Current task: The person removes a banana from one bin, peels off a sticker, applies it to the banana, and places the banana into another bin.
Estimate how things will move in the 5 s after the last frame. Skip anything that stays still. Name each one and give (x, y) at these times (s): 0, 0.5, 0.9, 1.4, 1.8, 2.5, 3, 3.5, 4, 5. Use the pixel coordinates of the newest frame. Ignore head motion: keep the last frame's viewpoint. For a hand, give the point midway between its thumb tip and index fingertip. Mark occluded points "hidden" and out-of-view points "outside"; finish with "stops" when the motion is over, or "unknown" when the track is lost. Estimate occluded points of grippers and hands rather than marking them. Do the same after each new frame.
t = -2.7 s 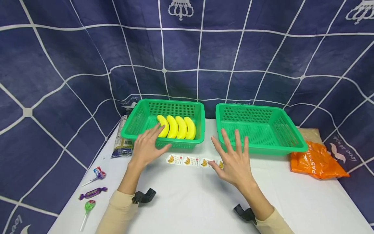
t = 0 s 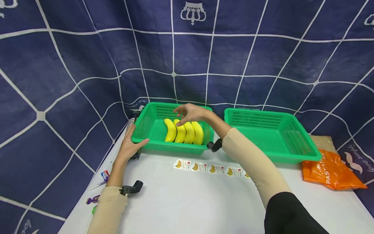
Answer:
yellow banana: (171, 130) (171, 130) (171, 130) (171, 130) (170, 130) (169, 131) (171, 129) (175, 126) (184, 121) (211, 140)
right hand: (172, 119) (169, 122) (167, 118) (168, 126) (168, 129) (165, 129) (168, 128) (172, 123) (181, 119) (208, 140)

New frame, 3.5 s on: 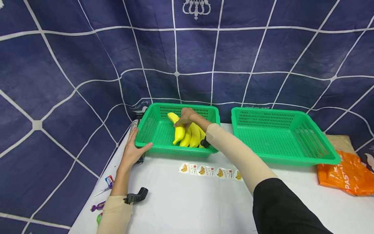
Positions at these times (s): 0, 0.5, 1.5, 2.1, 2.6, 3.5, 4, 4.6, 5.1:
yellow banana: (179, 129) (188, 124) (218, 145) (233, 171) (238, 202) (239, 212) stops
right hand: (176, 125) (186, 120) (215, 144) (230, 169) (236, 200) (237, 211) stops

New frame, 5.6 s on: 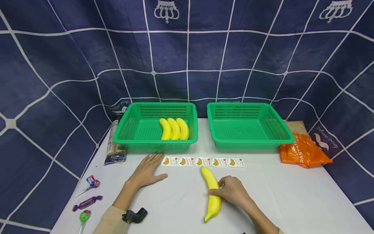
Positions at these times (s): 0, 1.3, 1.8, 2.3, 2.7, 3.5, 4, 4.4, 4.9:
right hand: (212, 193) (168, 166) (163, 165) (164, 165) (164, 165) (165, 161) stops

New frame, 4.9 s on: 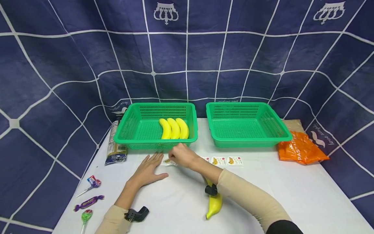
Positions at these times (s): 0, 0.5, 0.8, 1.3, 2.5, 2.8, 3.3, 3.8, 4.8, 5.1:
white sticker with banana picture: (170, 161) (179, 158) (181, 156) (184, 154) (197, 166) (204, 171) (213, 182) stops
right hand: (167, 161) (174, 155) (178, 152) (180, 150) (194, 161) (203, 169) (213, 179) stops

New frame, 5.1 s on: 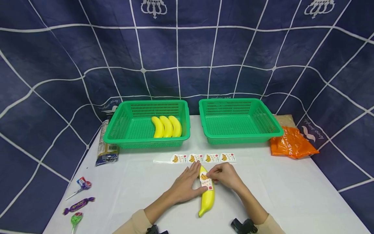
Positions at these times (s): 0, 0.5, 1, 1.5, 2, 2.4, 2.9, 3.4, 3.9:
right hand: (206, 178) (208, 179) (211, 189) (206, 179) stops

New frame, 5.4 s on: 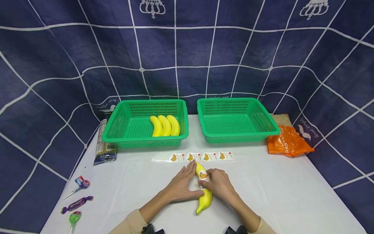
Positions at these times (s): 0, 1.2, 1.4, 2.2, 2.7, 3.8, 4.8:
yellow banana: (206, 187) (206, 188) (206, 188) (210, 188) (230, 176) (250, 115) (250, 121)
white sticker with banana picture: (203, 178) (204, 178) (204, 179) (207, 178) (227, 168) (247, 110) (248, 118)
left hand: (198, 179) (209, 122) stops
right hand: (201, 180) (200, 183) (201, 184) (205, 185) (226, 172) (247, 111) (249, 120)

